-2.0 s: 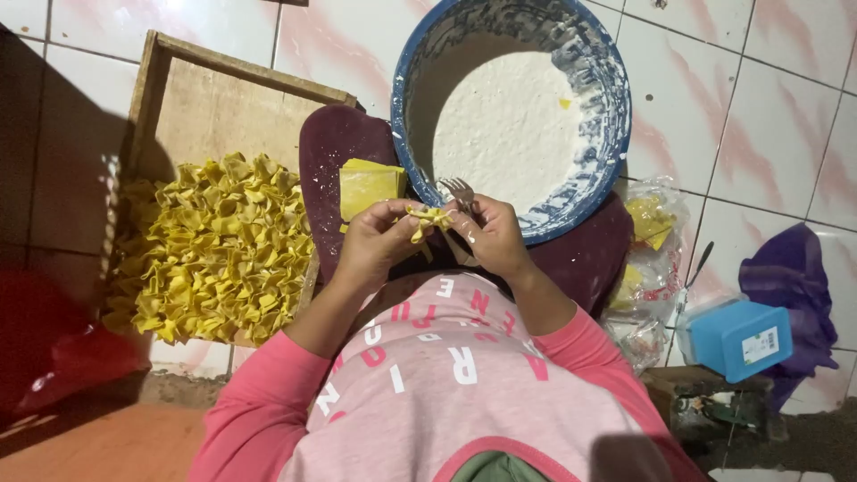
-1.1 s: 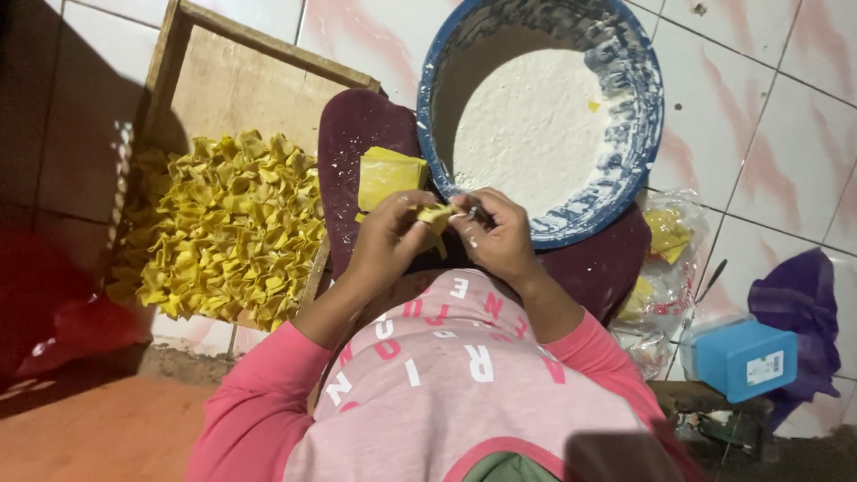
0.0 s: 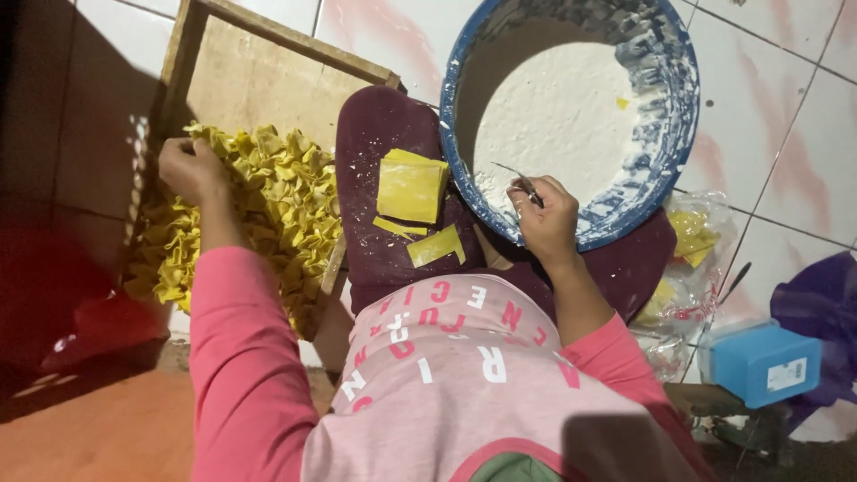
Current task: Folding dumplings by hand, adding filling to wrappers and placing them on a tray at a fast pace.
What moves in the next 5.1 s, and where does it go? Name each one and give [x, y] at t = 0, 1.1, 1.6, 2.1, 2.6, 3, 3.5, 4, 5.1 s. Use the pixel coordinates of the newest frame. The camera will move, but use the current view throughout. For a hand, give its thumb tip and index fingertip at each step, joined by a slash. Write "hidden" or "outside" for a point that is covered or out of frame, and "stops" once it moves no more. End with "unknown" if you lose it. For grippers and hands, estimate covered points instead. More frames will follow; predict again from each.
metal fork: [529, 190] [510, 184] [509, 190] [513, 187] [499, 195] [490, 195] [469, 195] [489, 216] [482, 224]
yellow dumpling wrapper: [408, 189] [401, 181] [397, 176] [392, 175] [394, 175] [422, 178] [421, 179] [433, 193] [453, 222]
left hand: [205, 145]/[199, 149] [381, 178]/[393, 181] [379, 170]/[384, 168] [370, 172]/[377, 169] [373, 173]/[381, 170] [396, 171]/[408, 183] [390, 164]/[412, 159] [407, 169]/[431, 171] [451, 216]/[457, 207]
right hand: [508, 189]/[511, 188] [514, 184]/[508, 183] [508, 183]/[501, 184] [526, 199]/[514, 195] [501, 199]/[493, 199] [501, 206]/[494, 195] [477, 206]/[474, 197] [472, 214]/[471, 201] [463, 225]/[466, 217]

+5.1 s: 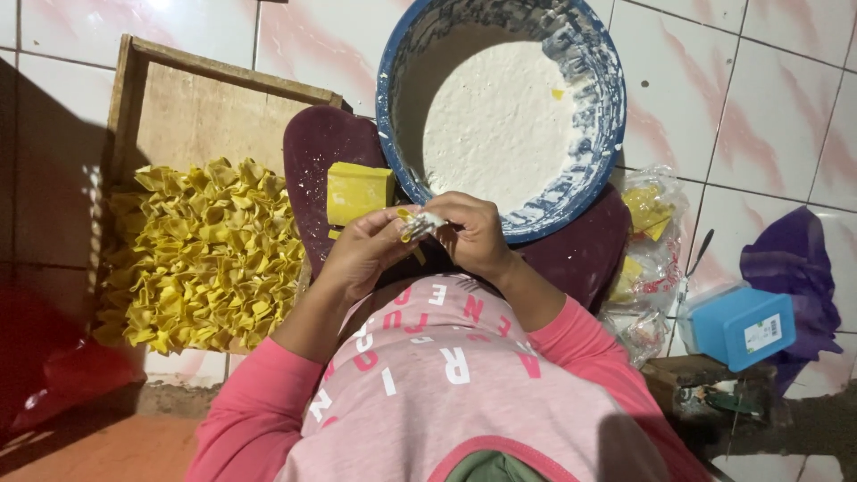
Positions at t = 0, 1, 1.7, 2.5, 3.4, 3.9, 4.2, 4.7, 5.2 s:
metal fork: [433, 222] [444, 199] [439, 200] [465, 206] [468, 186] [471, 186] [490, 186] [486, 209] [484, 223]
yellow dumpling wrapper: [407, 225] [410, 219] [420, 208] [237, 196] [278, 184] hidden hidden hidden hidden
yellow dumpling wrapper: [358, 194] [358, 194] [358, 194] [358, 194] [358, 194] [358, 194] [358, 194] [358, 194] [370, 179]
left hand: [406, 220]/[413, 211] [397, 216]/[404, 209] [415, 222]/[418, 199] [253, 197]/[242, 197] [317, 196]/[309, 200] [312, 198]/[306, 200] [337, 208]/[338, 201] [387, 220]/[385, 222] [343, 183]/[347, 186]
right hand: [414, 225]/[417, 217] [437, 215]/[433, 214] [426, 211]/[426, 203] [460, 210]/[465, 199] [467, 189]/[470, 186] [469, 189]/[472, 185] [492, 196]/[494, 195] [489, 216]/[494, 219] [485, 229]/[487, 230]

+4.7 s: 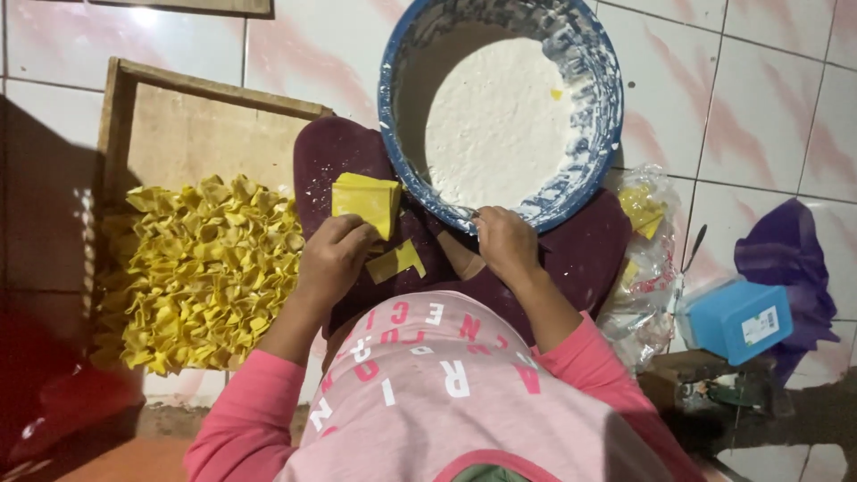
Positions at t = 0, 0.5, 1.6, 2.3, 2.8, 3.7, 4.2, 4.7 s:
metal fork: [473, 214] [471, 229] [481, 200] [480, 210] [483, 204] [455, 215] [435, 203] [445, 220]
yellow dumpling wrapper: [362, 208] [350, 192] [379, 174] [373, 180] [359, 187] [409, 193] [376, 189] [421, 205]
left hand: [373, 230]/[371, 232] [325, 196]/[330, 198] [363, 163]/[367, 174] [355, 171]/[360, 178] [333, 183]/[340, 191] [379, 184]/[398, 182] [343, 186]/[364, 178] [391, 197]/[414, 215]
right hand: [476, 221]/[481, 224] [473, 234]/[475, 235] [496, 202]/[487, 205] [495, 216]/[488, 222] [495, 205]/[488, 208] [459, 212]/[454, 207] [454, 215]/[450, 210] [444, 226]/[438, 212]

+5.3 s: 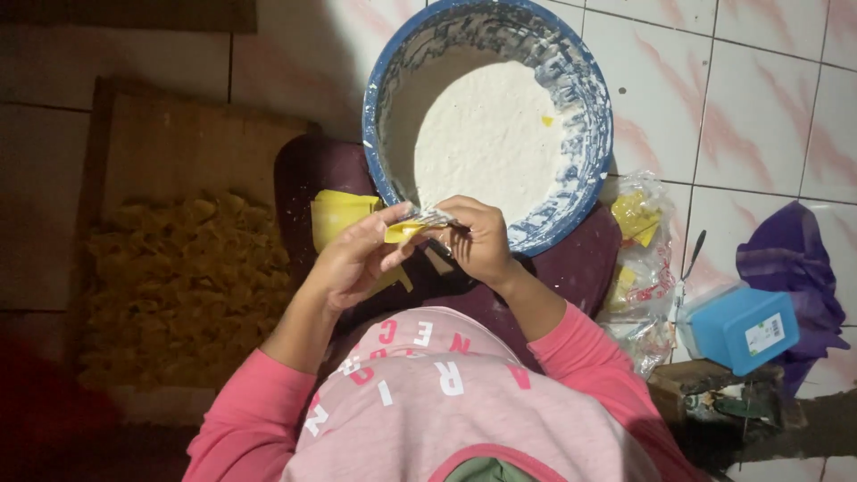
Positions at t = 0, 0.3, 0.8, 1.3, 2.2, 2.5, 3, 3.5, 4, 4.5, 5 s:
metal fork: [441, 220] [429, 238] [422, 243] [453, 209] [442, 224] [425, 232] [459, 207] [451, 206] [456, 206] [468, 208] [469, 209]
yellow dumpling wrapper: [404, 232] [406, 238] [406, 234] [408, 230] [422, 230] [410, 241] [255, 221] hidden hidden hidden hidden
left hand: [388, 226]/[406, 207] [407, 235]/[415, 221] [415, 241]/[416, 229] [395, 232]/[400, 220] [415, 243]/[417, 217] [416, 251]/[414, 228] [248, 226]/[242, 223] [267, 193]/[265, 202] [284, 202]/[290, 208] [326, 230]/[323, 226] [361, 246]/[359, 244]
right hand: [418, 230]/[424, 222] [414, 241]/[413, 231] [411, 241]/[412, 238] [438, 218]/[432, 218] [432, 233]/[428, 224] [420, 235]/[415, 236] [443, 217]/[447, 223] [438, 215]/[443, 220] [444, 213]/[449, 214] [478, 215]/[471, 208] [483, 217]/[475, 216]

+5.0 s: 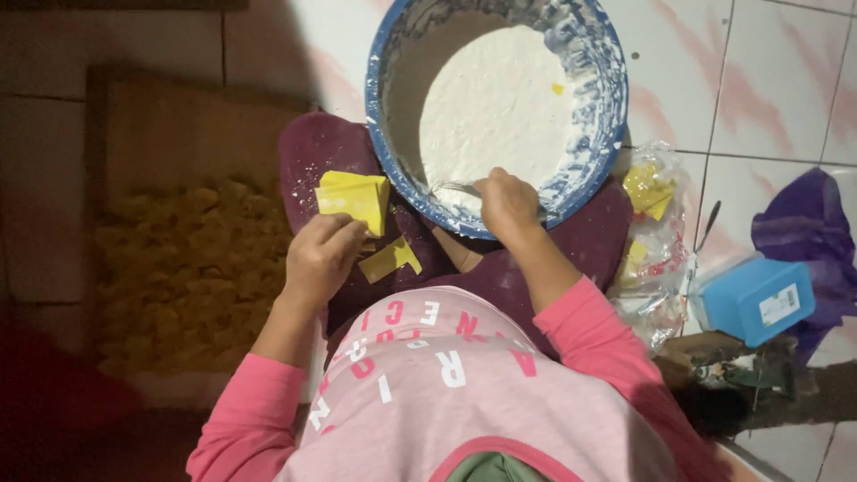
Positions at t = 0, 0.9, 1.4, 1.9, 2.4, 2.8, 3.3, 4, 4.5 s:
metal fork: [471, 187] [479, 202] [456, 189] [428, 185] [440, 195] [455, 203] [454, 208] [438, 216] [468, 182]
yellow dumpling wrapper: [349, 205] [326, 197] [377, 185] [389, 170] [413, 185] [430, 206] [425, 212] [422, 207] [423, 203]
left hand: [362, 230]/[359, 228] [294, 204]/[303, 200] [355, 171]/[360, 174] [355, 161]/[371, 157] [376, 166]/[397, 192] [420, 189]/[437, 194] [423, 205]/[430, 193] [428, 207]/[427, 194] [414, 204]/[414, 189]
right hand: [486, 195]/[478, 194] [495, 203]/[489, 206] [466, 197]/[460, 187] [447, 198]/[441, 188] [438, 193]/[435, 193] [430, 210]/[438, 179] [434, 206]/[436, 201] [425, 215]/[429, 206] [445, 195]/[443, 194]

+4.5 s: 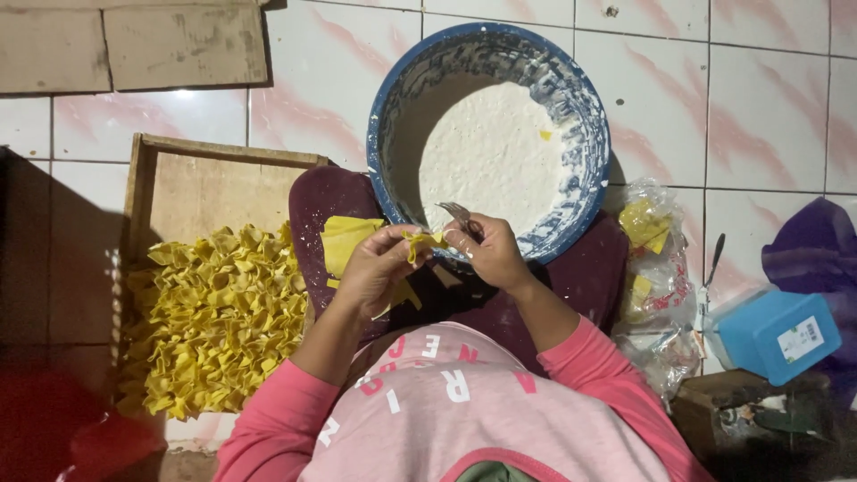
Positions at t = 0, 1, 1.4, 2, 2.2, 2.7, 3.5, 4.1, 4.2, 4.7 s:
metal fork: [466, 222] [413, 248] [460, 233] [464, 231] [466, 226] [476, 224] [498, 236] [488, 236] stops
yellow dumpling wrapper: [423, 242] [387, 259] [247, 229] [284, 226] hidden hidden hidden hidden hidden hidden
left hand: [416, 243]/[417, 230] [391, 262]/[388, 245] [262, 231]/[250, 231] [285, 231]/[278, 232] [283, 231]/[277, 221] [369, 268]/[369, 266] [350, 231]/[357, 225] stops
right hand: [445, 235]/[443, 234] [405, 256]/[404, 259] [446, 246]/[454, 255] [451, 239]/[458, 243] [456, 234]/[460, 233] [467, 233]/[470, 227] [505, 236]/[493, 235] [497, 241]/[491, 243] [491, 244]/[489, 244] [507, 249]/[499, 252]

